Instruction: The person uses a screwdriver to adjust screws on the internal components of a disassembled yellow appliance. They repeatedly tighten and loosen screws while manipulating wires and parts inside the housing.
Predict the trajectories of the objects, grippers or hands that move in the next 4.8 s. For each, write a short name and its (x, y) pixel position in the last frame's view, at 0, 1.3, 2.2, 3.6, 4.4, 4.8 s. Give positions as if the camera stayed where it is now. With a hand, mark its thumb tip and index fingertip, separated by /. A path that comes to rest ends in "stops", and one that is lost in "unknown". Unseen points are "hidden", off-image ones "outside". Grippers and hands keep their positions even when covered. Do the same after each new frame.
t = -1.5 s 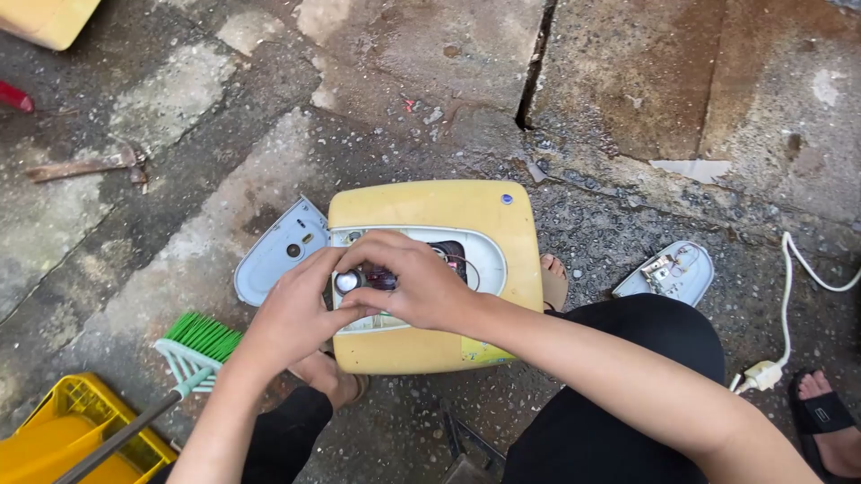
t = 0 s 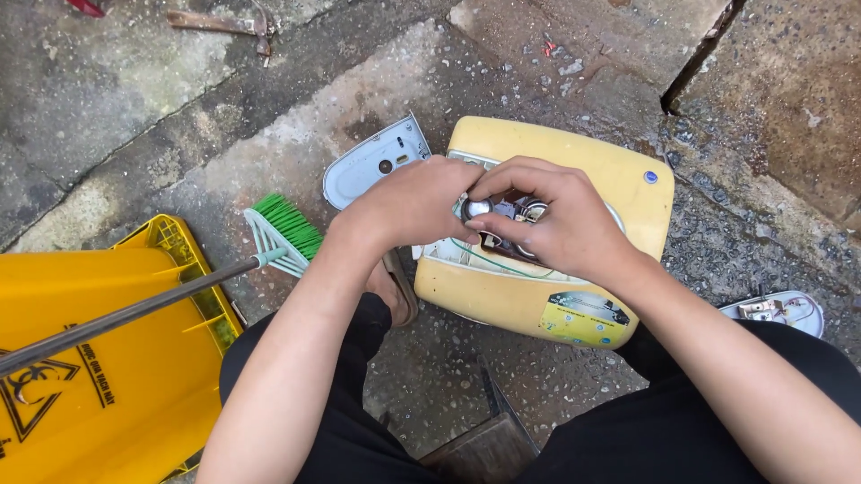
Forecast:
left hand: (475, 238)/(469, 209) (479, 213)/(462, 204) (481, 244)/(456, 224) (484, 236)/(487, 217) (472, 240)/(477, 199) (480, 228)/(473, 193)

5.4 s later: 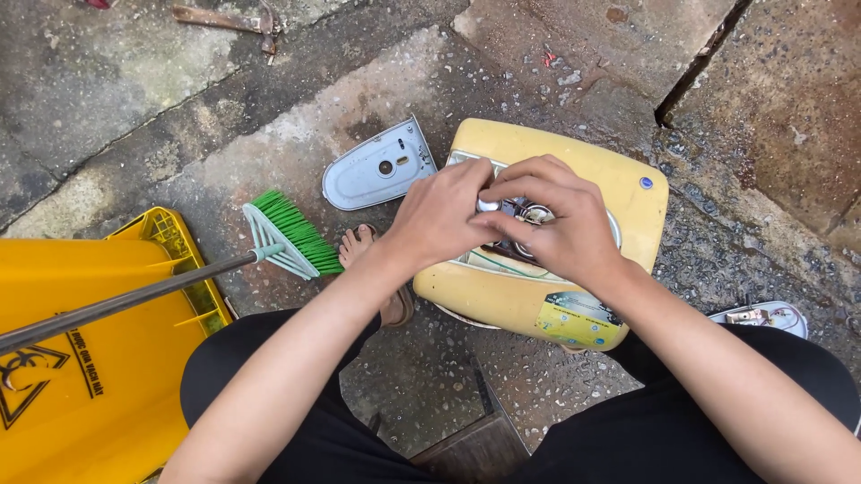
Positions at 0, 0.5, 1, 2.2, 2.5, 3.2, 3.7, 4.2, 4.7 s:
screwdriver with grey and blue handle: (487, 206) (478, 209) (438, 206) (456, 222) (475, 220) (482, 222) (483, 209) (476, 212) (489, 216)
left hand: (509, 226)/(481, 192) (498, 245)/(496, 196) (472, 208)/(435, 213) (481, 223)/(451, 223) (502, 228)/(464, 218) (503, 241)/(478, 210) (488, 225)/(504, 202) (477, 231)/(499, 214) (478, 229)/(509, 210)
right hand: (483, 220)/(485, 197) (484, 225)/(475, 194) (494, 243)/(493, 237) (475, 246)/(463, 240) (486, 231)/(480, 223) (481, 244)/(476, 211) (482, 239)/(475, 206) (476, 241)/(477, 229) (489, 242)/(477, 223)

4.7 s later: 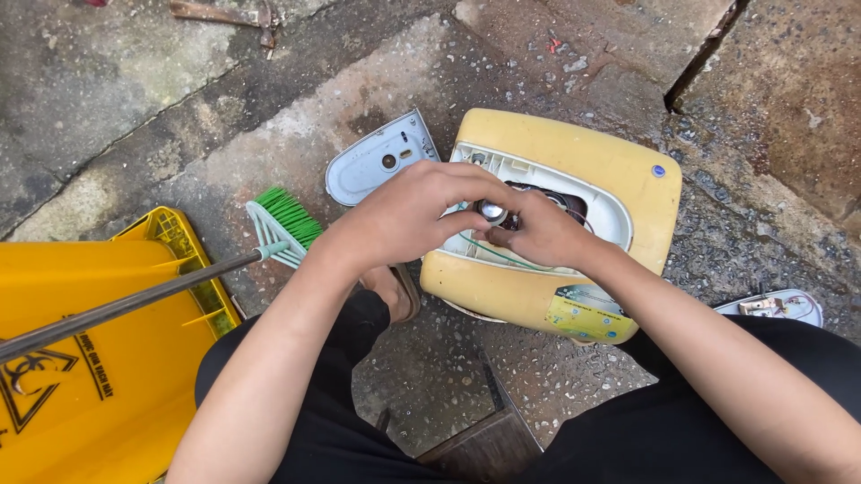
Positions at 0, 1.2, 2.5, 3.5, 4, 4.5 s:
screwdriver with grey and blue handle: (492, 212) (469, 209) (397, 141) (357, 78) (380, 66) (403, 77)
left hand: (482, 226)/(514, 206) (489, 228)/(473, 192) (400, 132)/(409, 109) (248, 61)/(312, 40) (275, 46)/(336, 22) (300, 51)/(363, 34)
right hand: (492, 238)/(480, 219) (488, 236)/(489, 227) (498, 169)/(497, 165) (479, 236)/(471, 232) (478, 231)/(469, 229) (475, 232)/(463, 231)

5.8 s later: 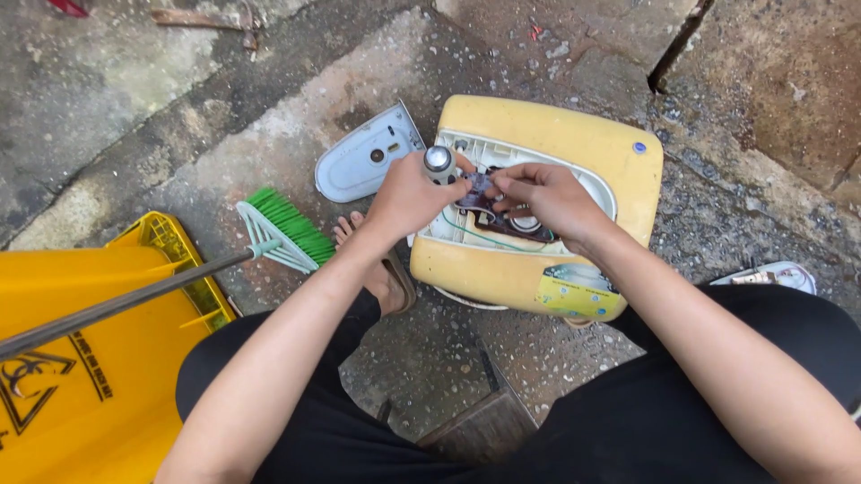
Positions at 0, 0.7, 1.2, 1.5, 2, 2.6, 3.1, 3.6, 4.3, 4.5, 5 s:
screwdriver with grey and blue handle: (441, 165) (444, 167) (434, 167) (434, 171) (412, 181) (413, 174) (422, 179) (428, 177) (451, 199) (452, 205) (461, 195)
left hand: (460, 182)/(470, 171) (464, 189)/(478, 178) (461, 188)/(468, 172) (463, 187)/(468, 178) (447, 181)/(446, 175) (442, 181)/(446, 172) (450, 191)/(457, 179) (454, 194)/(463, 179) (470, 220)/(475, 207) (468, 225)/(478, 213) (467, 233)/(471, 201)
right hand: (502, 182)/(496, 181) (499, 180)/(493, 180) (495, 178)/(487, 178) (495, 179)/(488, 180) (497, 181)/(490, 182) (498, 176)/(492, 179) (496, 172)/(489, 174) (496, 168)/(489, 169) (462, 213)/(455, 180) (458, 224)/(453, 180) (455, 221)/(450, 185)

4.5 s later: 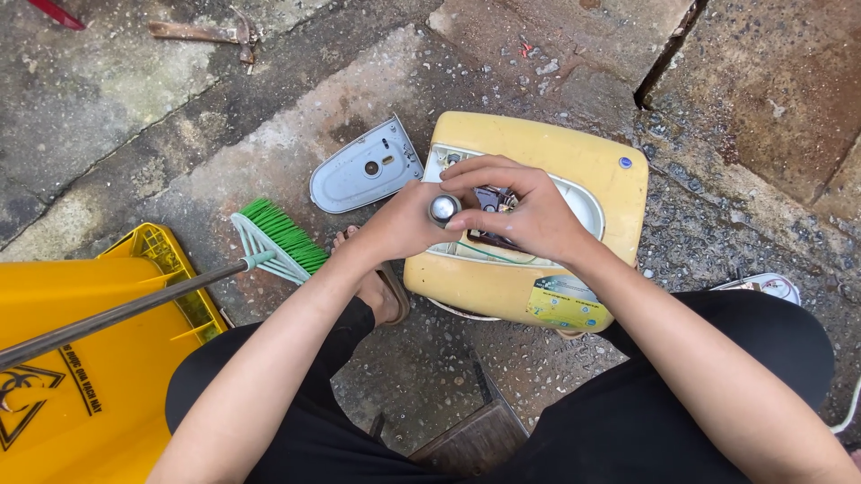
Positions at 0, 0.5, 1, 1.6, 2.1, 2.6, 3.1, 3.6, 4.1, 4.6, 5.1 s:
screwdriver with grey and blue handle: (445, 211) (454, 202) (453, 198) (463, 195) (456, 196) (455, 204) (455, 206) (453, 206) (441, 197) (448, 202) (456, 123)
left hand: (461, 231)/(470, 220) (460, 239)/(465, 208) (459, 227)/(453, 191) (466, 228)/(470, 184) (471, 222)/(458, 197) (467, 228)/(465, 214) (466, 230)/(468, 214) (465, 230)/(467, 214) (460, 224)/(464, 208) (484, 219)/(489, 200) (489, 133)/(479, 117)
right hand: (451, 230)/(446, 187) (448, 227)/(443, 191) (447, 223)/(441, 182) (458, 215)/(453, 184) (458, 218)/(453, 175) (501, 141)/(476, 161) (476, 224)/(466, 230) (474, 229)/(463, 230) (478, 218)/(463, 225) (499, 181)/(495, 187) (559, 128)/(550, 134)

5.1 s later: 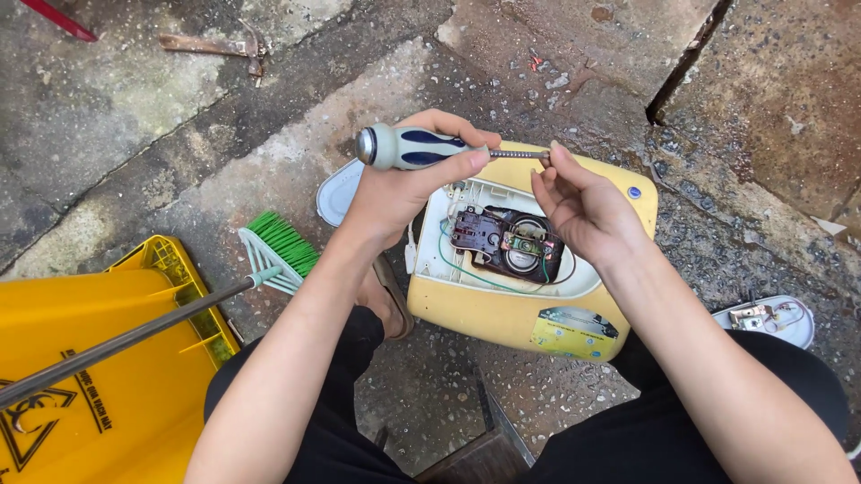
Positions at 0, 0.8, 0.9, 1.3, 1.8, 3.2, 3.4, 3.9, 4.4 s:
screwdriver with grey and blue handle: (457, 151) (450, 177) (452, 176) (464, 188) (462, 192) (477, 185) (479, 185) (487, 179) (498, 188)
left hand: (491, 162)/(481, 144) (469, 199)/(477, 190) (473, 197)/(479, 188) (474, 211)/(489, 197) (467, 219)/(480, 202) (501, 217)/(508, 157) (465, 206)/(498, 157) (492, 216)/(500, 160) (488, 216)/(511, 163)
right hand: (564, 146)/(555, 151) (581, 159)/(563, 182) (579, 160)/(565, 190) (572, 148)/(562, 194) (464, 214)/(481, 179) (483, 201)/(486, 174) (484, 200)/(478, 173) (492, 195)/(495, 167) (485, 203)/(483, 181)

